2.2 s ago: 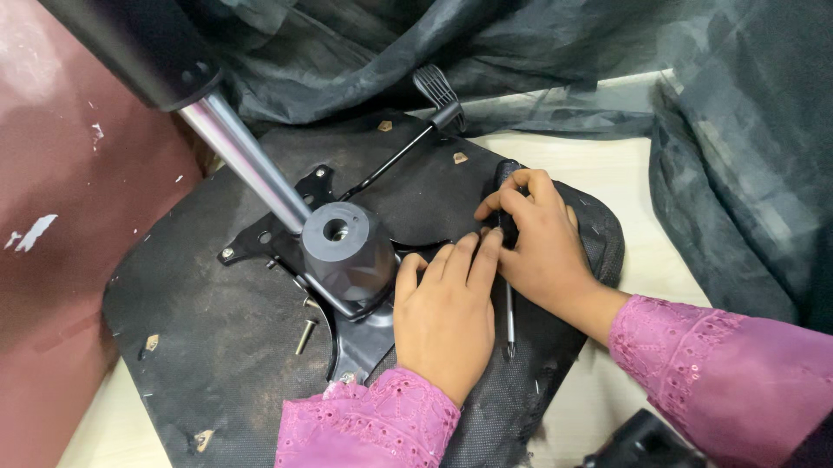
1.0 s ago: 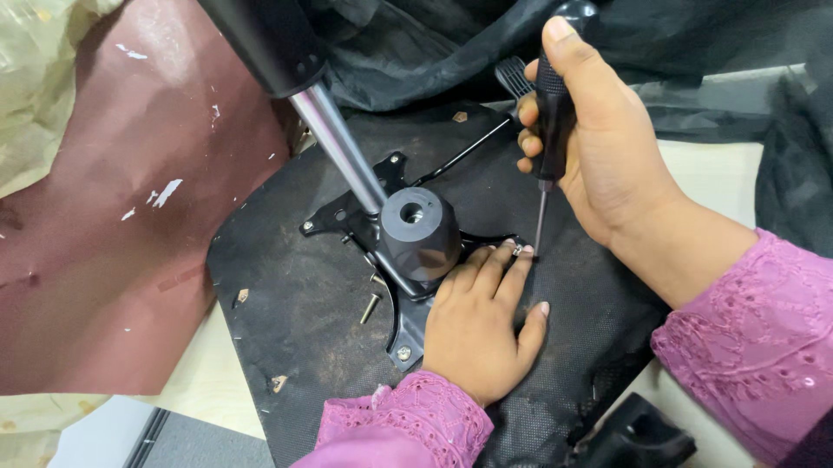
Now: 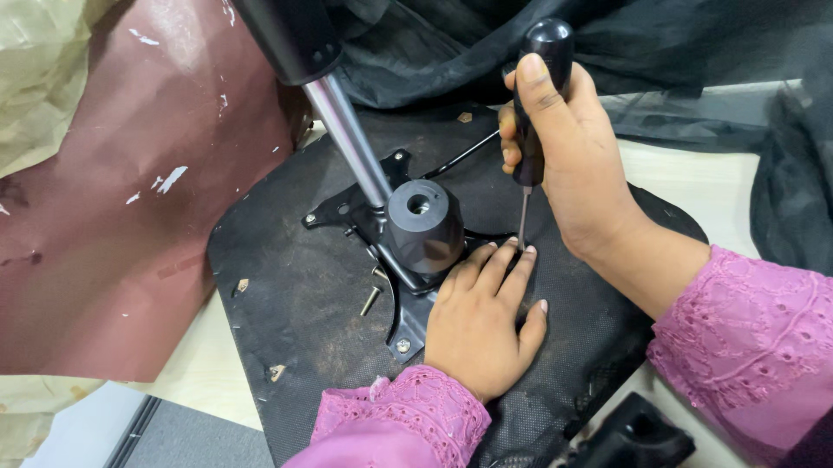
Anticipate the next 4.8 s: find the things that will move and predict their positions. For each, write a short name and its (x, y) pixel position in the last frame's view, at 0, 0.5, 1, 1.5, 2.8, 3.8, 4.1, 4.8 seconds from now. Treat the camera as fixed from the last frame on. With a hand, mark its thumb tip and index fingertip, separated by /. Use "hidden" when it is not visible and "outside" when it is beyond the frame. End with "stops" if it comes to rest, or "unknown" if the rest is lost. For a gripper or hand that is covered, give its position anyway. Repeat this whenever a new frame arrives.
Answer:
black-handled screwdriver: (532, 140) (540, 132) (532, 134) (537, 132) (523, 134) (520, 129) (499, 140) (489, 139)
right hand: (535, 65)/(514, 83) (552, 45)/(526, 70) (536, 54)/(514, 74) (546, 59)/(524, 78) (509, 159)/(515, 100) (485, 150)/(495, 118) (482, 177)/(503, 132) (466, 182)/(502, 138)

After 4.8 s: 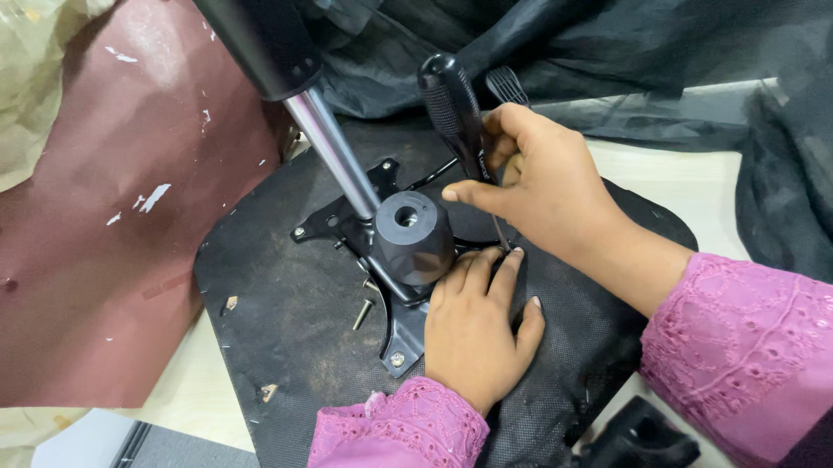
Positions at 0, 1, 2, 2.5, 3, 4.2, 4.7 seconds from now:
black-handled screwdriver: (471, 151) (481, 144) (478, 143) (498, 140) (495, 143) (483, 141) (488, 140)
right hand: (452, 192)/(485, 148) (469, 181)/(468, 159) (478, 175)/(479, 148) (484, 187)/(476, 155) (468, 193)/(478, 154) (466, 185)/(483, 135) (475, 174)/(470, 145)

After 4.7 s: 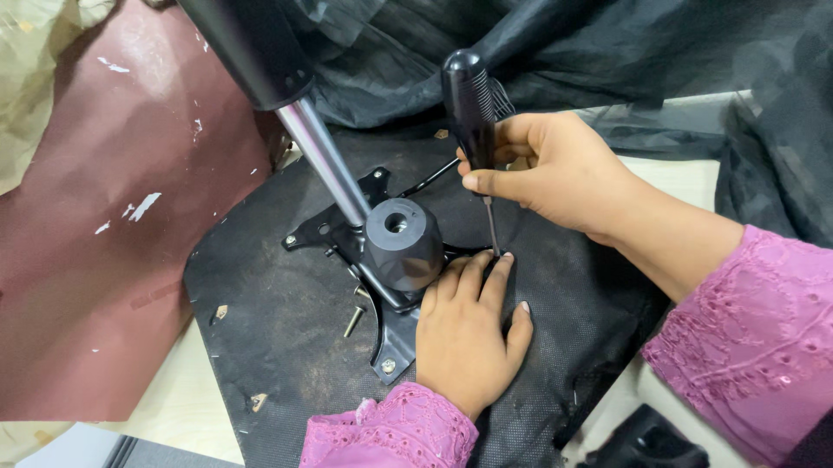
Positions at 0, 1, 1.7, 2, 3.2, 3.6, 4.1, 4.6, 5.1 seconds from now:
black-handled screwdriver: (480, 152) (496, 149) (495, 152) (503, 152) (474, 155) (473, 155) (493, 150) (489, 152) (471, 153)
right hand: (467, 185)/(463, 157) (474, 187)/(479, 165) (469, 199)/(491, 169) (484, 193)/(477, 171) (452, 195)/(465, 188) (470, 197)/(467, 172) (469, 186)/(473, 167) (462, 198)/(488, 148) (470, 201)/(477, 154)

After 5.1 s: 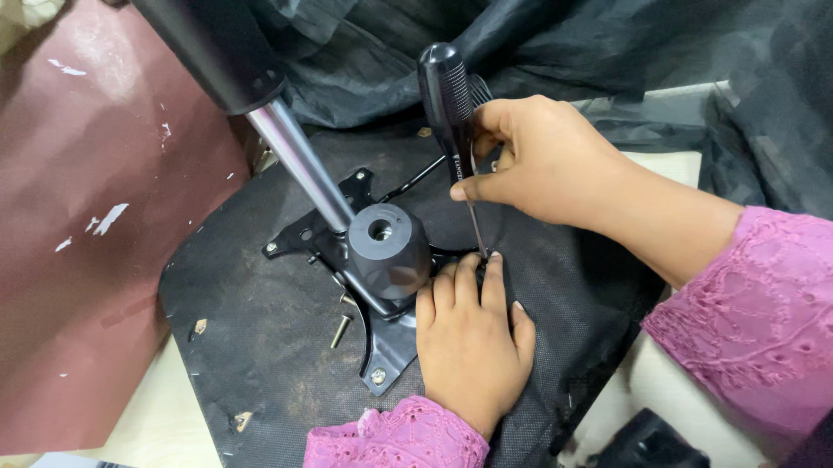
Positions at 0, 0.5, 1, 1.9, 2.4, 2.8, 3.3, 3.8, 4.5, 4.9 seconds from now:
black-handled screwdriver: (458, 151) (459, 150) (473, 146) (475, 147) (464, 153) (480, 145) (467, 148) (473, 146) (464, 147) (471, 143)
right hand: (459, 200)/(464, 152) (448, 205)/(436, 149) (457, 199)/(482, 135) (470, 186)/(480, 146) (452, 193)/(442, 177) (451, 198)/(477, 145) (461, 193)/(463, 162) (458, 191)/(458, 163) (448, 195)/(452, 150) (461, 178)/(455, 157)

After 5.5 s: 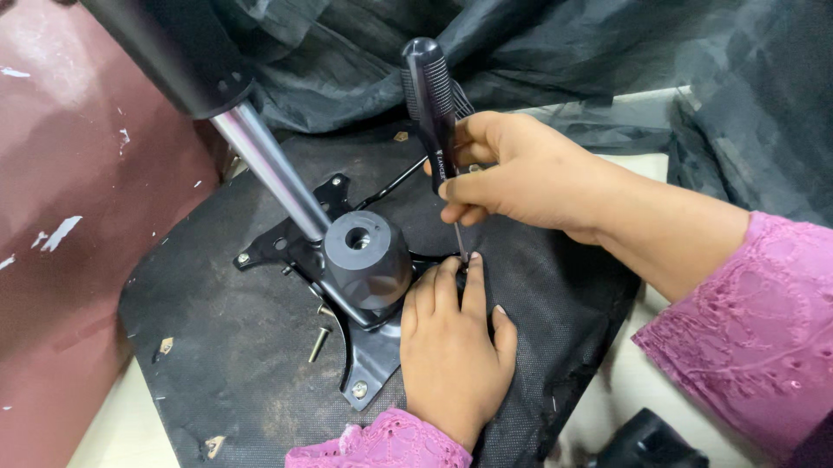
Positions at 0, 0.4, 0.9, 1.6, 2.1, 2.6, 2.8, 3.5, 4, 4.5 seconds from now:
black-handled screwdriver: (442, 149) (442, 152) (452, 151) (458, 156) (455, 152) (451, 148) (450, 156) (482, 145) (602, 223) (621, 272)
silver screw: (465, 264) (466, 266) (466, 266) (467, 265) (466, 264) (467, 265) (467, 267) (447, 246) stops
left hand: (500, 310)/(470, 256) (501, 312)/(471, 259) (500, 312)/(472, 259) (500, 310)/(472, 257) (500, 311)/(472, 257) (502, 312)/(472, 258) (502, 314)/(473, 259) (501, 316)/(473, 261) (481, 300)/(486, 270) (419, 280)/(363, 280)
right hand: (444, 193)/(434, 163) (432, 210)/(451, 158) (450, 184)/(445, 154) (453, 196)/(439, 179) (423, 201)/(436, 172) (449, 189)/(454, 153) (431, 202)/(443, 150) (450, 174)/(473, 160) (538, 205)/(573, 208) (574, 267)/(602, 244)

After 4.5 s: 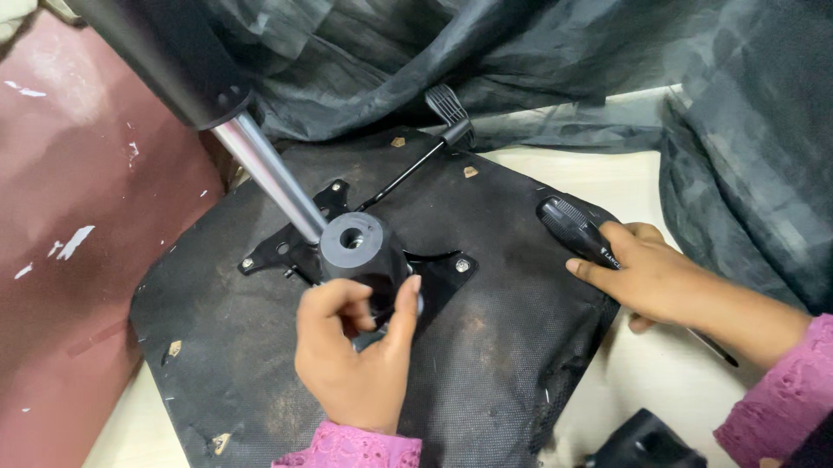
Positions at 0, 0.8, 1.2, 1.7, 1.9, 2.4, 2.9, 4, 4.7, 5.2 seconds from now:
black-handled screwdriver: (618, 269) (615, 214) (608, 231) (599, 258) (597, 237) (599, 223) (586, 237) (564, 269) (583, 272) (587, 267)
black office chair seat with gas lift: (367, 308) (342, 326) (329, 341) (304, 340) (295, 347) (285, 346) (288, 349) (259, 316) (254, 317) (229, 328)
left hand: (414, 287)/(359, 289) (407, 268)/(318, 220) (399, 297)/(316, 215) (393, 299)/(309, 216) (397, 293)/(311, 209) (392, 302)/(315, 215) (398, 356)/(322, 213) (345, 338)/(348, 327) (318, 349)/(328, 331) (320, 352)/(326, 334)
right hand: (571, 266)/(599, 242) (565, 216)/(598, 208) (540, 231)/(600, 219) (532, 260)/(590, 251) (531, 236)/(602, 226) (536, 226)/(611, 216) (535, 231)/(598, 220) (519, 253)/(567, 239) (530, 250)/(600, 246) (540, 243)/(607, 230)

